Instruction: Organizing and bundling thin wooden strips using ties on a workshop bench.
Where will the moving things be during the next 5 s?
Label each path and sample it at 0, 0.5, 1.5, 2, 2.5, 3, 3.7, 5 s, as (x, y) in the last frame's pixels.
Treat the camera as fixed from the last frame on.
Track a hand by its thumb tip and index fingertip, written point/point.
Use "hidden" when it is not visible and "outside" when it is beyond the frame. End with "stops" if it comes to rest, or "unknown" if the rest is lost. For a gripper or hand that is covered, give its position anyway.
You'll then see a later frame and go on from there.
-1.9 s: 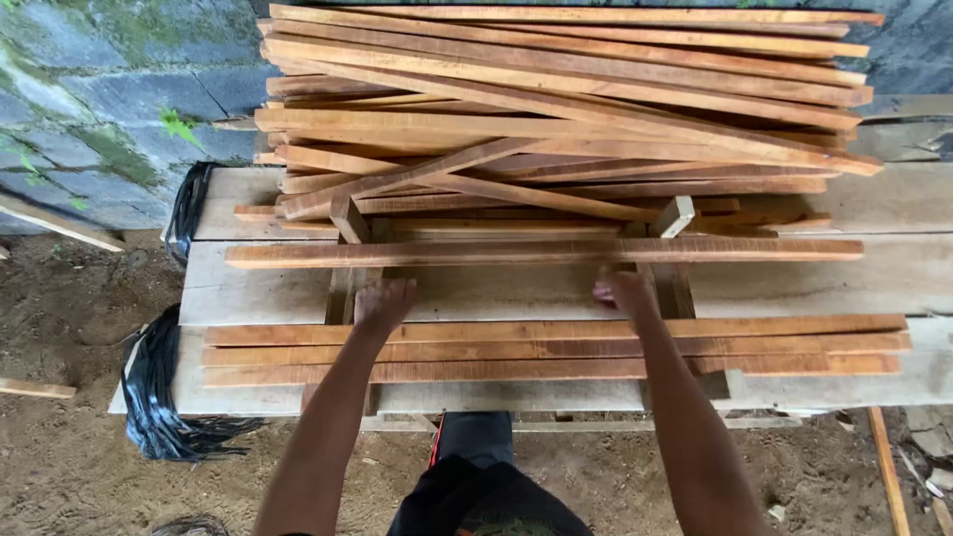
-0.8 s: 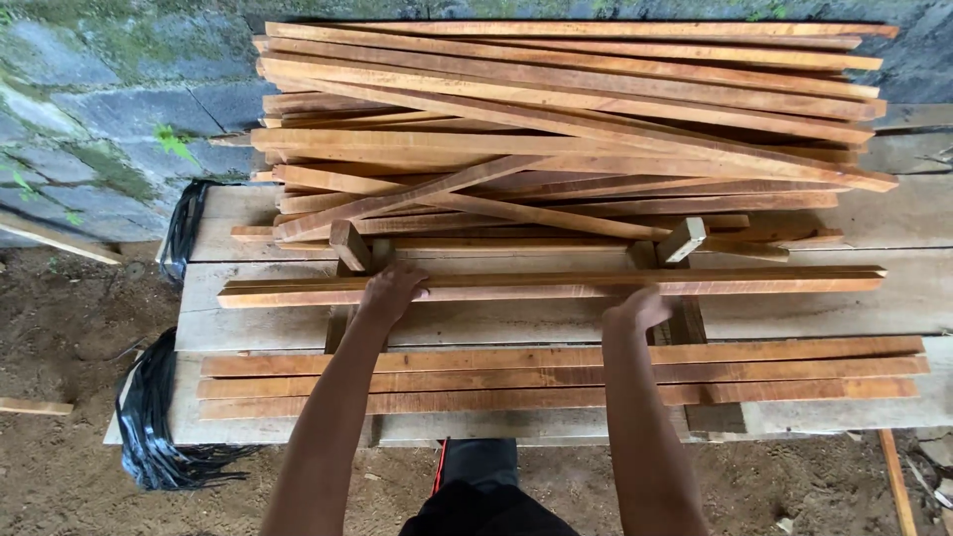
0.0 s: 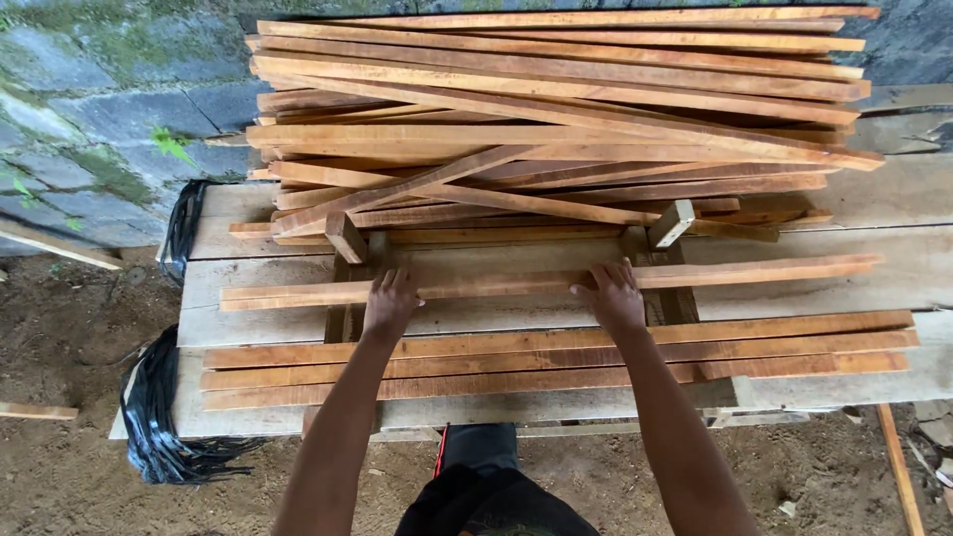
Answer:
pair of long thin wooden strips: (551, 283) (549, 294) (556, 317) (551, 317) (561, 313) (558, 323) (553, 318) (534, 327)
bundle of thin wooden strips: (558, 362) (558, 362) (555, 356) (549, 354) (560, 350) (539, 362) (536, 353) (525, 362)
left hand: (416, 302)/(412, 283) (424, 309)/(413, 300) (419, 317)/(407, 324) (416, 317)/(406, 323) (422, 316)/(419, 311) (325, 354)/(324, 323) (284, 333)/(281, 309) (221, 360)/(225, 368)
right hand: (573, 289)/(589, 268) (583, 292)/(605, 269) (590, 310)/(606, 312) (594, 308)/(602, 307) (546, 319)/(568, 306) (404, 332)/(426, 321) (382, 329)/(411, 313) (312, 327)/(334, 311)

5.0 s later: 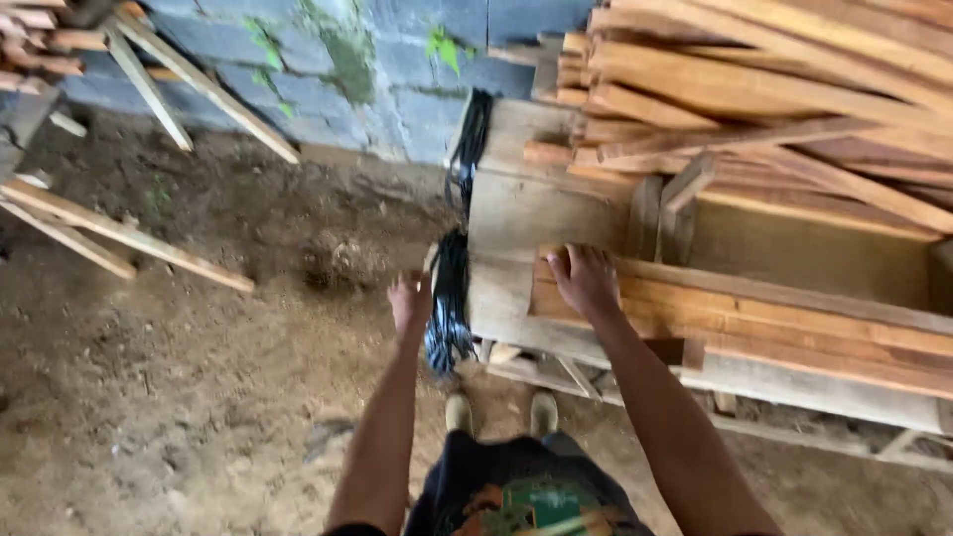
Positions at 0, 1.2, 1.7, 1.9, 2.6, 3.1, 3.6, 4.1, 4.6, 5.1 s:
bundle of thin wooden strips: (819, 337) (838, 328) stops
black plastic tie strip: hidden (447, 259) (500, 227) (513, 226) (621, 203) (618, 239) (618, 254) (607, 260) (609, 255) (604, 276)
left hand: (431, 274)/(426, 283) (446, 274)/(446, 268) (442, 330)/(449, 332) (450, 341)/(451, 338) (568, 364)/(574, 375) (591, 320)/(613, 330) (608, 277)/(618, 274) (619, 240)/(620, 237) (616, 247)/(610, 247) (613, 252)/(617, 275)
right hand: (551, 259)/(567, 248) (448, 232)/(448, 255) (577, 117)/(558, 132) (592, 122)/(577, 134) (620, 224)/(628, 235) (624, 211)/(614, 221) (621, 232)/(608, 233) (634, 226)/(621, 238) (618, 241)/(614, 251) (631, 268)/(634, 275)

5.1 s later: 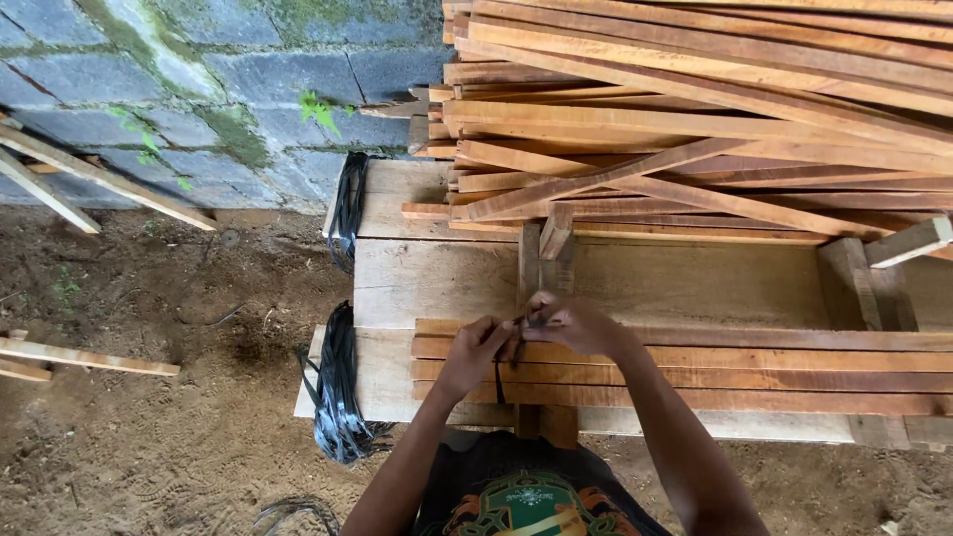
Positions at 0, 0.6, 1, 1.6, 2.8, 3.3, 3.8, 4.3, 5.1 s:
black plastic tie strip: (502, 345) (503, 323) (519, 326) (513, 311) (514, 344) (511, 331) (503, 330) (495, 342) (498, 338)
left hand: (507, 320)/(516, 341) (487, 307)/(505, 308) (486, 335)/(497, 339) (509, 307)/(516, 339) (510, 351)/(516, 366) (506, 365)/(499, 328) (488, 298)/(503, 327) (489, 314)/(499, 341) (496, 330)/(492, 340)
right hand: (526, 335)/(533, 338) (523, 323)/(512, 321) (533, 284)/(546, 297) (511, 251)/(514, 260) (483, 274)/(488, 294) (489, 280)/(493, 292) (493, 260)/(504, 278) (468, 293)/(477, 293) (474, 296)/(488, 310)

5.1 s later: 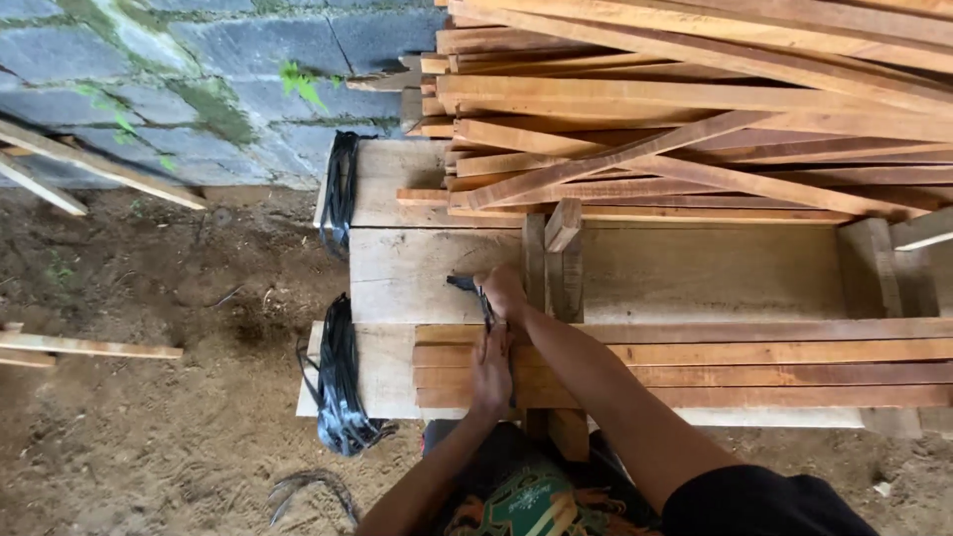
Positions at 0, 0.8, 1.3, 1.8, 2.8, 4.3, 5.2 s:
left hand: (496, 326)/(491, 334) (496, 321)/(494, 322) (500, 318)/(508, 335) (509, 294)/(510, 301) (499, 311)/(495, 318) (513, 309)/(510, 305) (512, 313)/(510, 312)
right hand: (472, 285)/(487, 300) (482, 285)/(490, 288) (479, 277)/(489, 282) (532, 263)/(532, 267) (509, 337)/(508, 329) (518, 278)/(511, 270) (516, 321)/(517, 319)

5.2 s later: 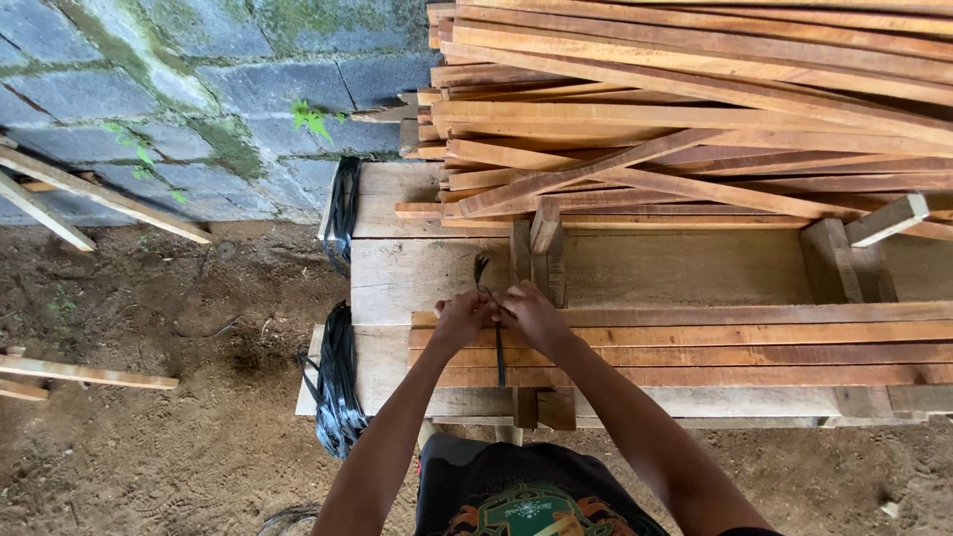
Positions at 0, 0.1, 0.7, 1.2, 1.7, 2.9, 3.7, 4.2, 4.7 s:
left hand: (495, 306)/(493, 307) (496, 310)/(495, 307) (497, 312)/(491, 308) (490, 316)/(487, 319) (486, 318)/(488, 323) (506, 320)/(491, 306) (493, 322)/(487, 321) (490, 330)/(484, 330) (444, 326)/(437, 304)
right hand: (497, 310)/(499, 309) (497, 311)/(506, 314) (497, 309)/(510, 319) (498, 309)/(503, 315) (496, 313)/(504, 319) (497, 306)/(508, 298) (482, 269)/(482, 272) (488, 264)/(490, 266) (442, 301)/(454, 309)

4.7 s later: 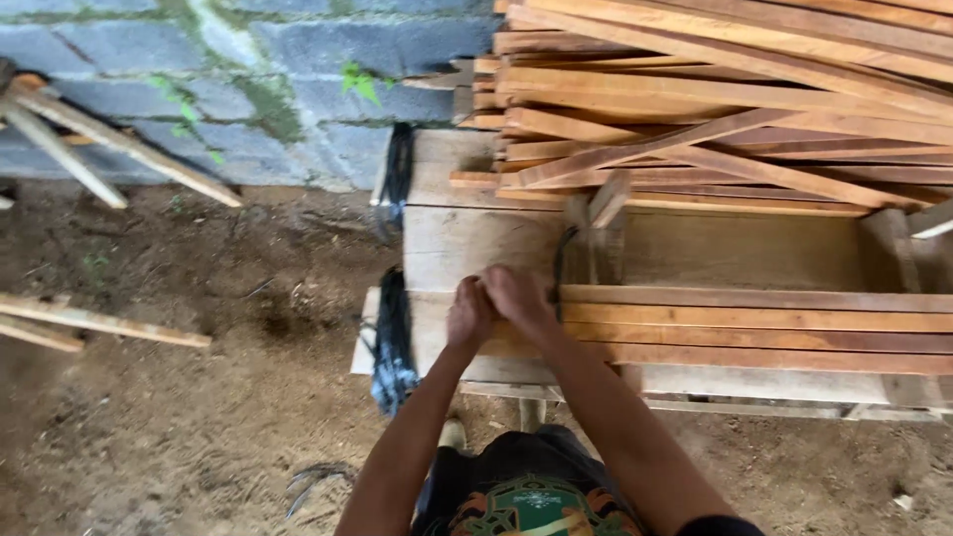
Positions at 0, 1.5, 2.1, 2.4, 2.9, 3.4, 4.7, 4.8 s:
black plastic tie strip: hidden (387, 308) (634, 282) (723, 309) (788, 283) outside (871, 333) (855, 338)
left hand: (485, 302)/(477, 281) (397, 312)/(395, 322) (461, 235)/(471, 245) (669, 283)/(674, 290) (700, 270)/(709, 275) (746, 252)/(750, 261) (798, 385)/(803, 367) (790, 370)/(780, 350)
right hand: (486, 277)/(496, 286) (421, 348)/(420, 318) (719, 321)/(731, 345) (758, 350)/(740, 273) (818, 298)/(809, 300) outside (820, 279)/(822, 280) (807, 278)/(799, 278)

